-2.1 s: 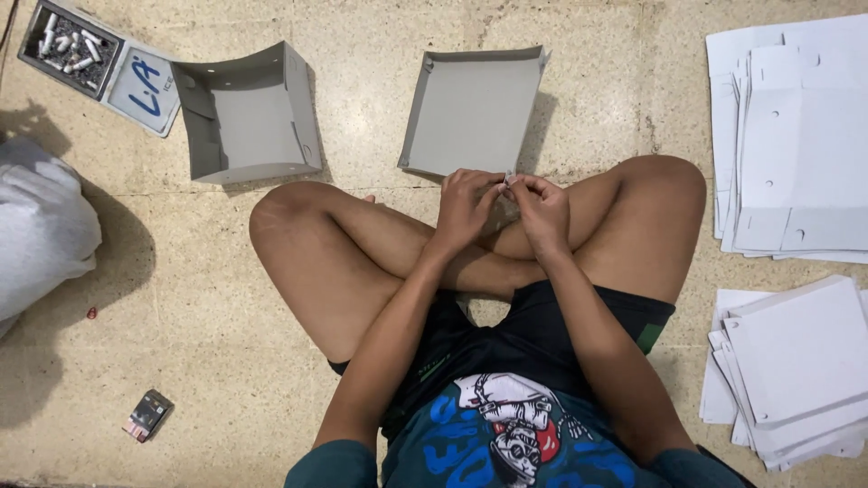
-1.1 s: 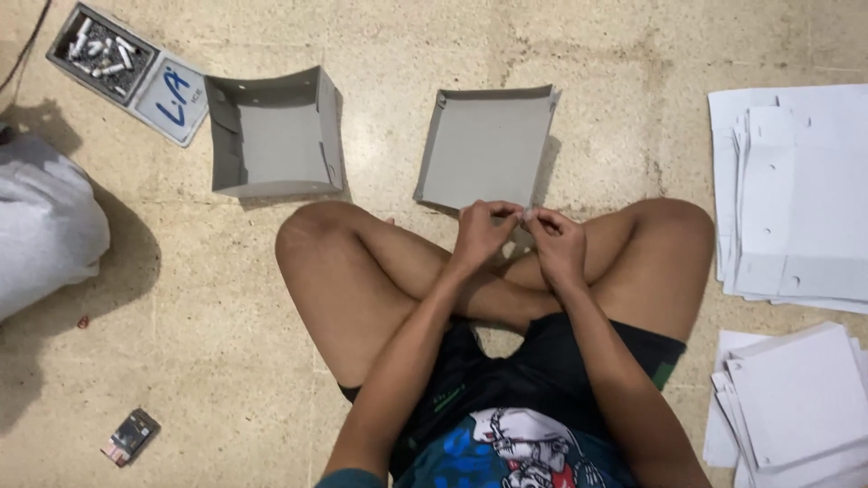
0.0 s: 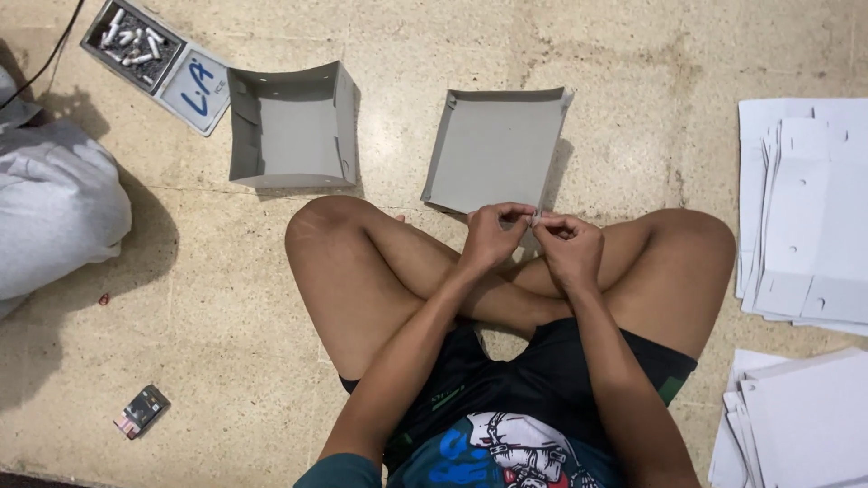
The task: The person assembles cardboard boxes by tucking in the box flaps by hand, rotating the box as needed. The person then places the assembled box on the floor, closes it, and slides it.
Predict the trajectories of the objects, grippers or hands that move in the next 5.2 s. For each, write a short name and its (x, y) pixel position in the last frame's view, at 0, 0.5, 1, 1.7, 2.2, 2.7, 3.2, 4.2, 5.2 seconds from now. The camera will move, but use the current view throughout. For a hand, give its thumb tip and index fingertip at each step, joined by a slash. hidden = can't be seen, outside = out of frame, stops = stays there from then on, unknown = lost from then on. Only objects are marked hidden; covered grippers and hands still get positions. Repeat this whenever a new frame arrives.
shallow cardboard box lid: (496, 152) (495, 160) (495, 159) (490, 156) (492, 157) (488, 157) (492, 164) (550, 143) (521, 145)
left hand: (525, 220)/(532, 213) (523, 227)/(530, 219) (520, 221)/(529, 207) (512, 221)/(526, 208) (510, 228)/(527, 204) (508, 233)/(521, 211) (517, 231)/(519, 232) (493, 199)/(475, 174) (538, 221)/(541, 217)
right hand: (533, 228)/(540, 221) (533, 235)/(533, 225) (527, 237)/(540, 218) (517, 238)/(537, 206) (519, 246)/(534, 205) (514, 251)/(528, 212) (518, 246)/(530, 211) (603, 185)/(620, 161) (547, 224)/(570, 188)

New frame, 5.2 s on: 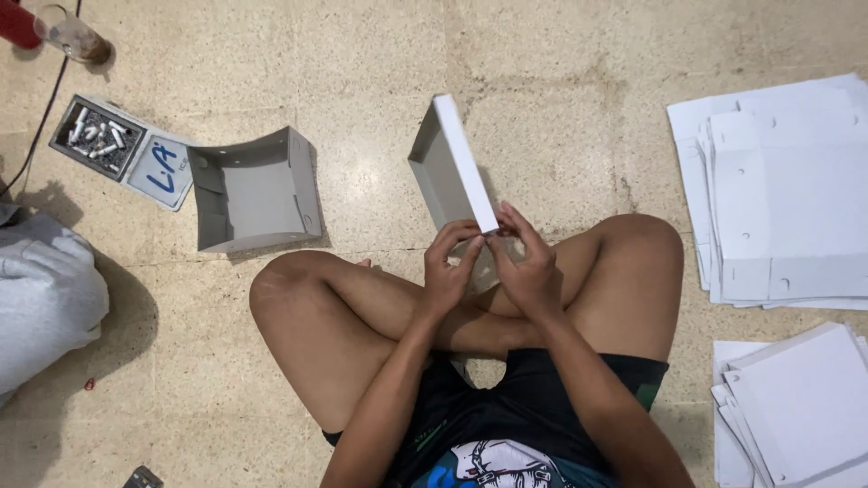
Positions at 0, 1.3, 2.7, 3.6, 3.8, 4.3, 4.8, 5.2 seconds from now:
shallow cardboard box lid: (452, 169) (429, 192) (420, 204) (417, 204) (423, 195) (420, 199) (416, 208) (415, 212)
right hand: (490, 240)/(504, 204) (482, 248)/(497, 228) (493, 239)/(492, 236) (486, 246)/(488, 244) stops

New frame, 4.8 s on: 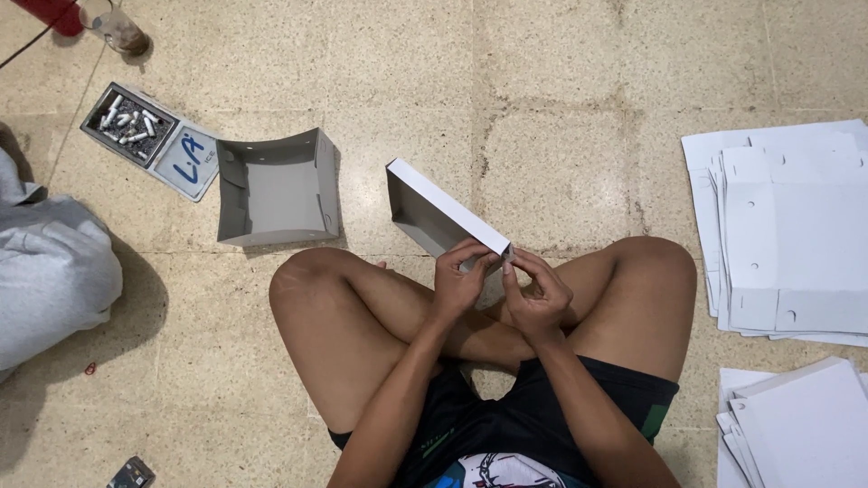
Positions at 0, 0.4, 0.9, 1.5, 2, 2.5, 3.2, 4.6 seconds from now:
shallow cardboard box lid: (443, 217) (442, 220) (437, 229) (436, 227) (439, 225) (449, 213) (466, 198) (491, 181)
left hand: (498, 255)/(499, 257) (499, 256)/(500, 257) (498, 257)/(497, 257) (498, 258)/(493, 256) (501, 257)/(498, 260) (509, 262)/(507, 251) (498, 255)/(507, 252) (439, 234)/(444, 236)
right hand: (508, 262)/(513, 256) (505, 263)/(509, 259) (503, 262)/(511, 259) (505, 263)/(506, 259) (505, 263)/(507, 261) (507, 260)/(509, 259) (504, 261)/(532, 230) (534, 236)/(539, 237)

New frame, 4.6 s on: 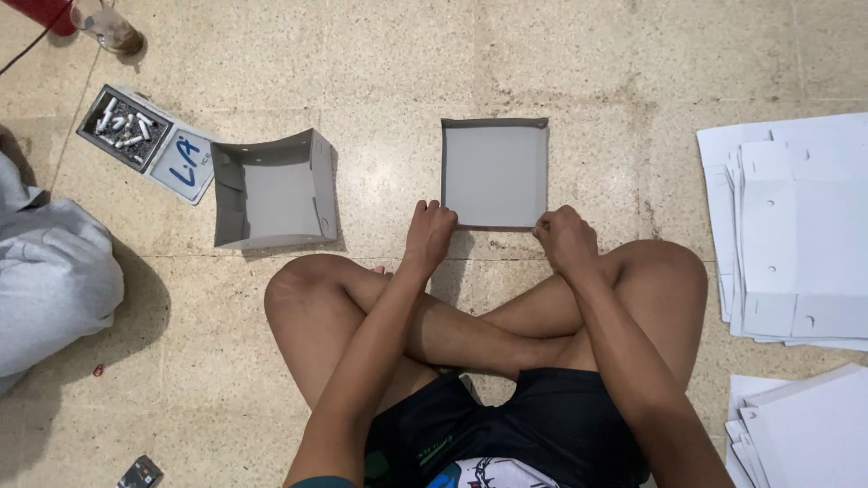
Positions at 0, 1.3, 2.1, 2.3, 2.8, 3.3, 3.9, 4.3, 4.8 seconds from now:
shallow cardboard box lid: (495, 174) (498, 158) (485, 142) (466, 142) (492, 158) (493, 163) (488, 176) (491, 183) (497, 174)
left hand: (442, 227)/(446, 229) (450, 198)/(443, 196) (451, 185)/(428, 200) (444, 202)/(427, 199) (460, 215)/(437, 197) (443, 211)/(434, 197) (445, 209)/(427, 201) (414, 197)/(392, 179) (335, 214)/(317, 196)
right hand: (538, 230)/(543, 231) (533, 215)/(550, 189) (535, 223)/(524, 211) (539, 214)/(534, 212) (531, 212)/(547, 184) (527, 208)/(541, 197) (529, 218)/(540, 208) (534, 205)/(544, 200) (540, 185)/(542, 193)

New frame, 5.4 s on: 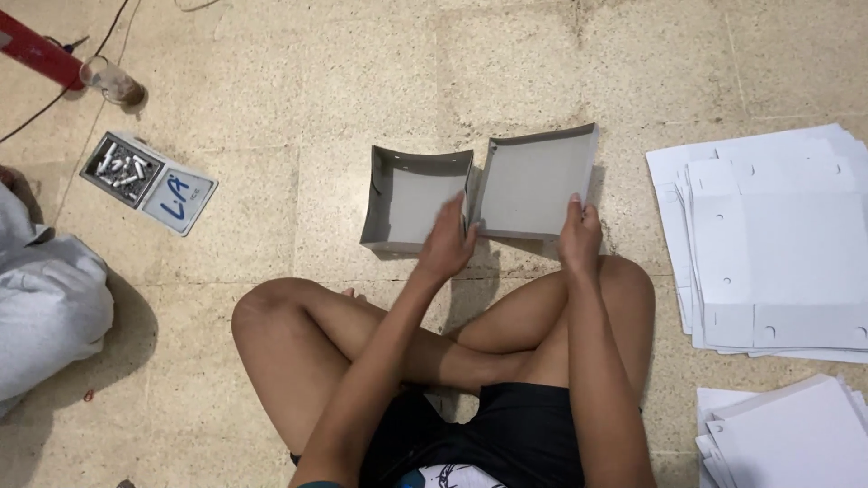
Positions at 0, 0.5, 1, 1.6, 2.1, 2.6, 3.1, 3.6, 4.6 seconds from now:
shallow cardboard box lid: (537, 183) (534, 188) (430, 114) (376, 140) (371, 157) (381, 158) (423, 183) (433, 198) (378, 189)
deep cardboard box base: (418, 201) (415, 208) (426, 203) (422, 195) (418, 200) (421, 202) (434, 240) (436, 254) (417, 192)
left hand: (475, 224)/(462, 192) (414, 257)/(365, 220) (414, 247)/(379, 212) (414, 243)/(386, 205) (403, 239)/(387, 206) (398, 243)/(389, 205) (397, 244)/(361, 213) (406, 256)/(394, 209) (384, 232)/(398, 195)
right hand: (571, 196)/(574, 205) (578, 204)/(593, 203) (483, 109)/(474, 84) (432, 146)/(423, 122) (426, 165)/(418, 143) (430, 166)/(422, 146) (462, 234)/(448, 214) (474, 255)/(512, 196) (455, 223)/(457, 196)

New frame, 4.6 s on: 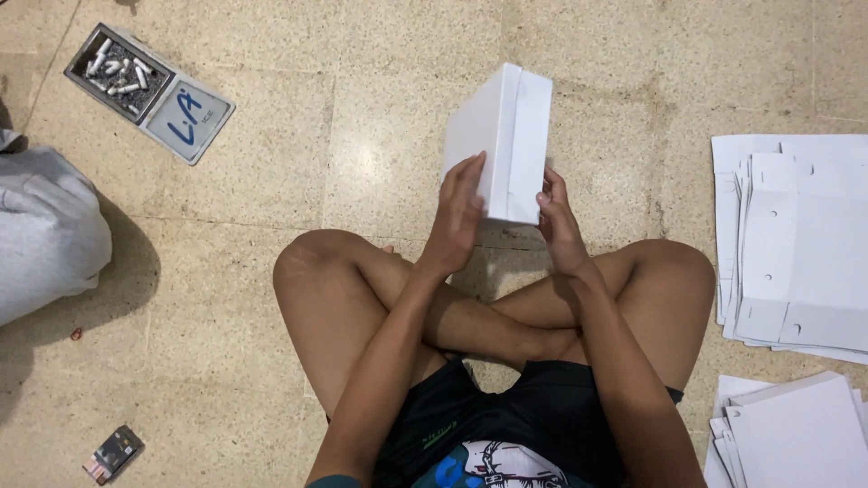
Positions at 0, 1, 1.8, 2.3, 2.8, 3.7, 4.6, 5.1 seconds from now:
shallow cardboard box lid: (483, 142) (495, 175) (470, 130) (366, 31) (352, 30) (405, 62) stops
deep cardboard box base: (529, 152) (547, 181) (476, 200) (379, 84) (367, 79) (409, 81) stops
flat white die-cut box sheet: (818, 249) (818, 249) (818, 249) (818, 249) (818, 249) (818, 249) (818, 249) outside
left hand: (479, 192)/(485, 152) (488, 200)/(486, 142) (451, 198)/(473, 147) (324, 79)/(370, 39) (312, 78)/(354, 36) (504, 213)/(511, 182) (678, 310)/(742, 285) (682, 311)/(717, 293)
right hand: (541, 193)/(538, 163) (572, 210)/(542, 181) (534, 194)/(541, 175) (514, 197)/(526, 175) (509, 197)/(520, 175) (508, 204)/(515, 200) (630, 300)/(631, 314) (641, 301)/(641, 299)

